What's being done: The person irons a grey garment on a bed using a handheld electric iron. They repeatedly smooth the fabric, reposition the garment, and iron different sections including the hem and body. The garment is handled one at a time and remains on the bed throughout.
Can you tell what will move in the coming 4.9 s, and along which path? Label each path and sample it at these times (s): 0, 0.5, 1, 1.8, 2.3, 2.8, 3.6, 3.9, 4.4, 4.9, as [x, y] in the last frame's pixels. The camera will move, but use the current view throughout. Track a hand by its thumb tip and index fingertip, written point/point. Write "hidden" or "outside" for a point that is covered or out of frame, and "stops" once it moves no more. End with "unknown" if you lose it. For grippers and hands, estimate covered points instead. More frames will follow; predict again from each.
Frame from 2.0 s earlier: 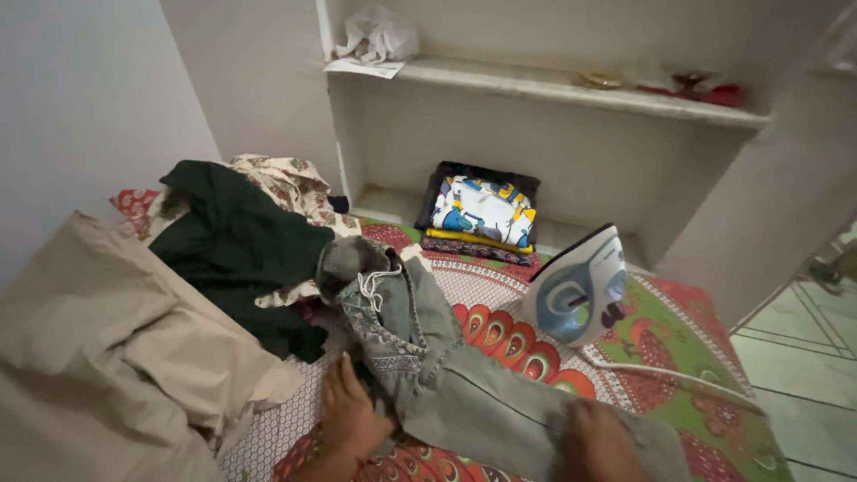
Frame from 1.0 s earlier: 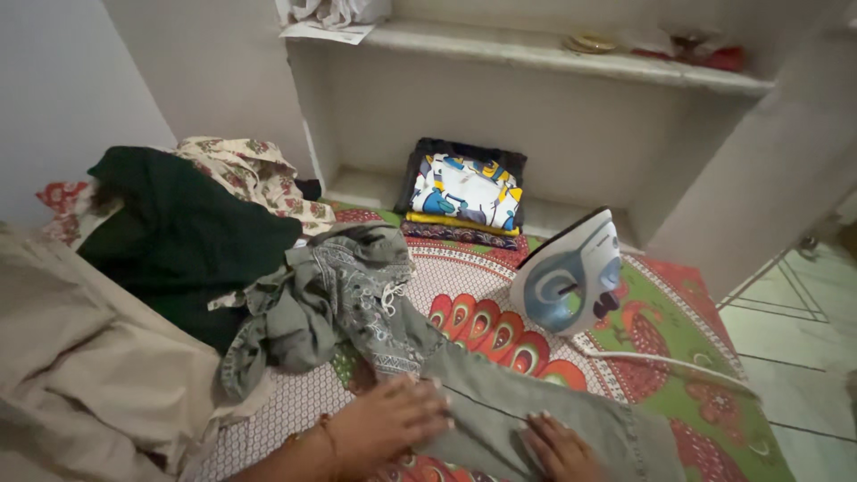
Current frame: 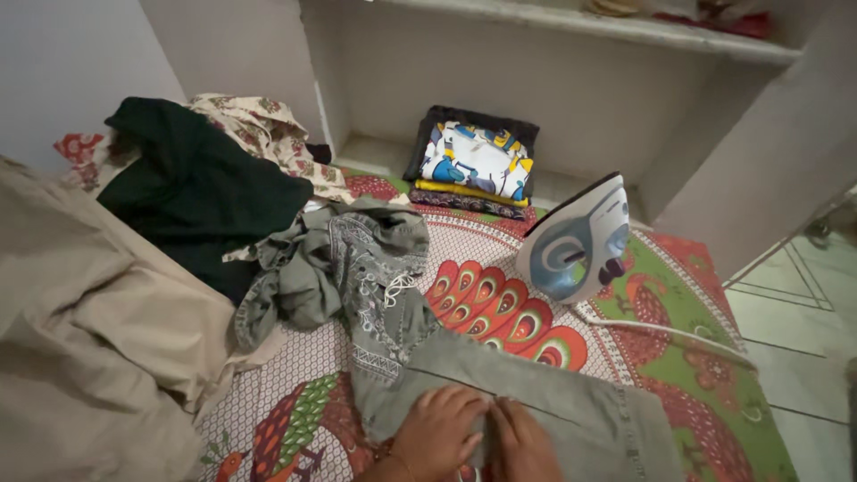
grey embroidered garment: [412, 343] [413, 341] [407, 335] [408, 340] [408, 337] [409, 334] [400, 330] [412, 332] [400, 335] [400, 335]
white and blue electric iron: [577, 248] [577, 248] [577, 248] [577, 248] [577, 248] [577, 248] [577, 248] [577, 248] [582, 239] [566, 263]
left hand: [478, 439]/[483, 403] [468, 428]/[467, 365] [430, 356]/[438, 324] [436, 412]/[438, 350] [434, 413]/[427, 339] [436, 413]/[432, 345] [464, 406]/[471, 359] [448, 382]/[446, 335] [447, 385]/[445, 336] [441, 384]/[440, 336]
right hand: [496, 435]/[502, 402] [531, 409]/[556, 368] [562, 380]/[583, 345] [540, 408]/[555, 355] [499, 358]/[511, 331] [485, 341]/[492, 332] [456, 405]/[468, 356] [551, 394]/[573, 348] [577, 285]/[603, 264] [588, 281]/[597, 267]

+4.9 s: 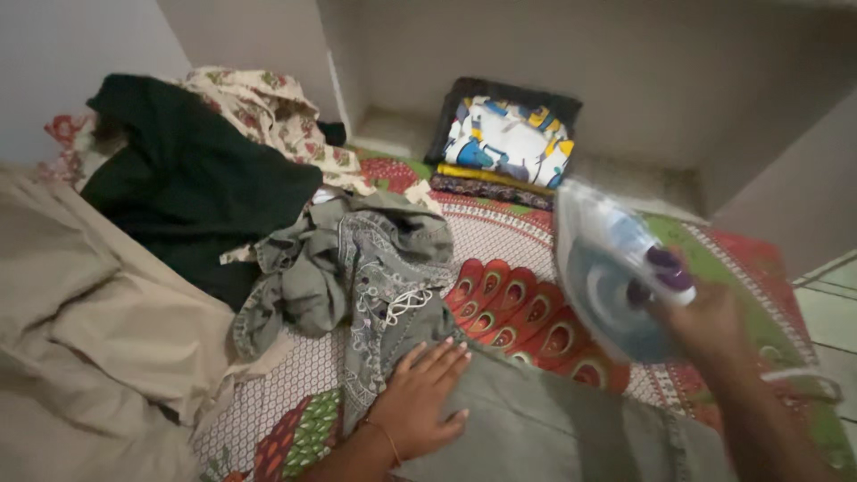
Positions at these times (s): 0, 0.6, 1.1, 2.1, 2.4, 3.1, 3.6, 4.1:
white and blue electric iron: [619, 281] outside outside [470, 442] [462, 441] [452, 444] [458, 461] outside
left hand: [462, 410]/[463, 353] [410, 435]/[406, 383] [372, 423]/[363, 377] [404, 447]/[400, 337] [405, 448]/[398, 336] [397, 383]/[406, 335] [393, 382]/[406, 335] [389, 382]/[401, 339]
right hand: [642, 300]/[653, 282] [614, 455]/[630, 432] [577, 449]/[589, 421] [542, 421]/[568, 400] [540, 417]/[558, 395] [535, 413]/[554, 395] [536, 416]/[551, 395] [541, 469]/[553, 441]

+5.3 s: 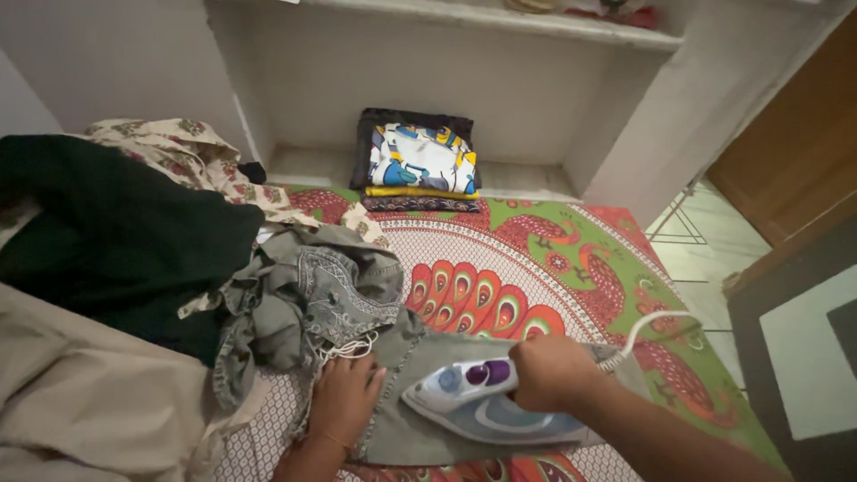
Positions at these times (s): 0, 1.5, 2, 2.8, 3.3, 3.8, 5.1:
white and blue electric iron: [493, 402] [495, 387] [494, 387] [532, 409] [536, 376] [491, 397] [573, 384]
left hand: [382, 375]/[373, 365] [376, 371]/[366, 367] [375, 372]/[365, 367] [376, 374]/[367, 368] [376, 371]/[367, 364] [375, 374]/[368, 367] [444, 415]/[434, 371]
right hand: [517, 395]/[527, 375] [512, 377]/[525, 361] [514, 375]/[523, 359] [553, 403]/[559, 382] [554, 373]/[565, 355] [514, 389]/[519, 368] [588, 374]/[599, 361]

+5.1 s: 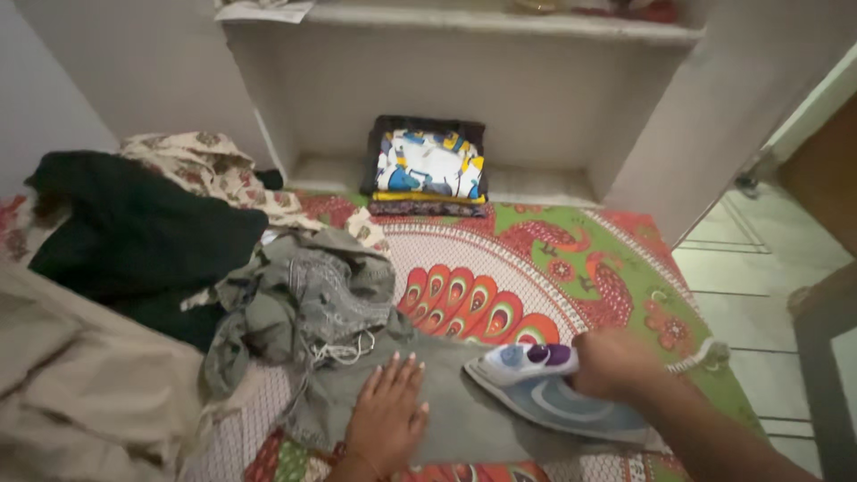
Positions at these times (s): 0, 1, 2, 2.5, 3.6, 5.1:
white and blue electric iron: [554, 391] [542, 447] [493, 396] [473, 404] [462, 392] [509, 424]
left hand: [423, 409]/[418, 366] [373, 462]/[364, 415] [361, 468]/[353, 422] [360, 470]/[352, 421] [359, 472]/[350, 425] [349, 465]/[343, 427]
right hand: [569, 382]/[586, 369] [557, 419]/[561, 394] [509, 380]/[515, 360] [495, 383]/[499, 363] [482, 372]/[489, 355] [534, 404]/[527, 379]

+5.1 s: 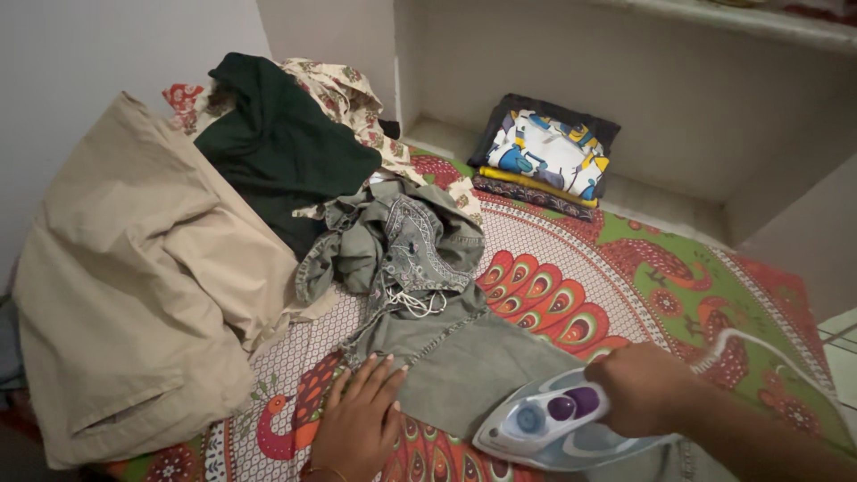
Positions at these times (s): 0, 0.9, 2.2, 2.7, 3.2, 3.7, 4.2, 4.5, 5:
grey embroidered garment: [435, 332] [435, 332] [435, 332] [435, 332] [463, 330] [487, 312] [532, 322] [540, 333] [525, 329]
white and blue electric iron: [569, 426] [590, 329] [650, 246] stops
left hand: [395, 406]/[398, 370] [401, 398]/[397, 351] [399, 374]/[399, 333] [403, 371]/[400, 332] [467, 373]/[455, 343] [559, 376]/[573, 330] [470, 336]/[487, 293] [464, 347]/[474, 304] [476, 324]/[482, 288]
right hand: [601, 419]/[598, 391] [601, 323]/[622, 313] [639, 279]/[652, 272] [567, 364]/[591, 326] [492, 437]/[527, 363] [538, 386]/[544, 334] [717, 398]/[732, 387] [713, 406]/[740, 376] [579, 396]/[580, 339]

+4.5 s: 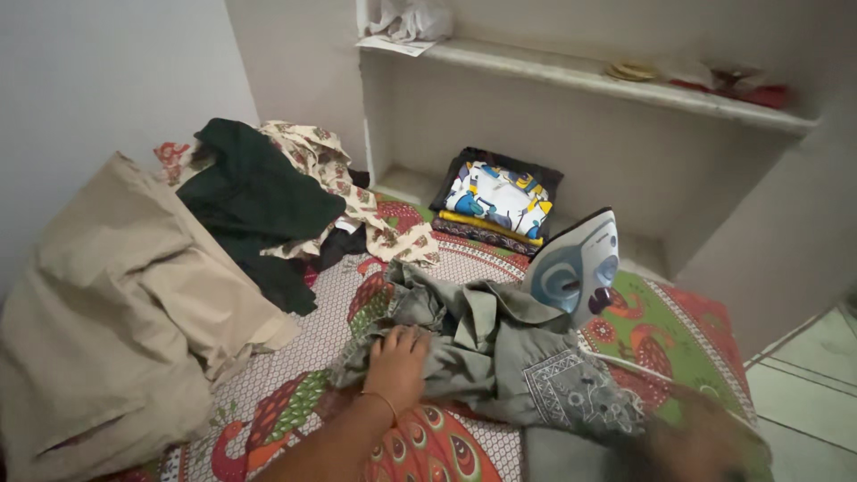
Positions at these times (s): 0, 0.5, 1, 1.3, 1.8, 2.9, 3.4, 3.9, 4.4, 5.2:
grey embroidered garment: [495, 364] [481, 361] [474, 363] [463, 365] [465, 361] [585, 400] [558, 422] [555, 419] [546, 439] [525, 436]
left hand: [417, 376]/[427, 335] [427, 354]/[434, 320] [447, 303]/[442, 301] [352, 288]/[354, 288] [344, 322]/[354, 310] [405, 280]/[417, 268] [301, 350]/[292, 359] [333, 322]/[325, 319] [337, 329]/[328, 328] [378, 368]/[388, 335]
right hand: [647, 428]/[668, 398] [521, 419]/[522, 365] [556, 361]/[572, 338] [546, 360]/[564, 329] [538, 385]/[523, 346] [631, 375]/[640, 378] [519, 429]/[518, 417] [478, 456]/[495, 435] [485, 448]/[507, 421] [430, 419]/[456, 384]

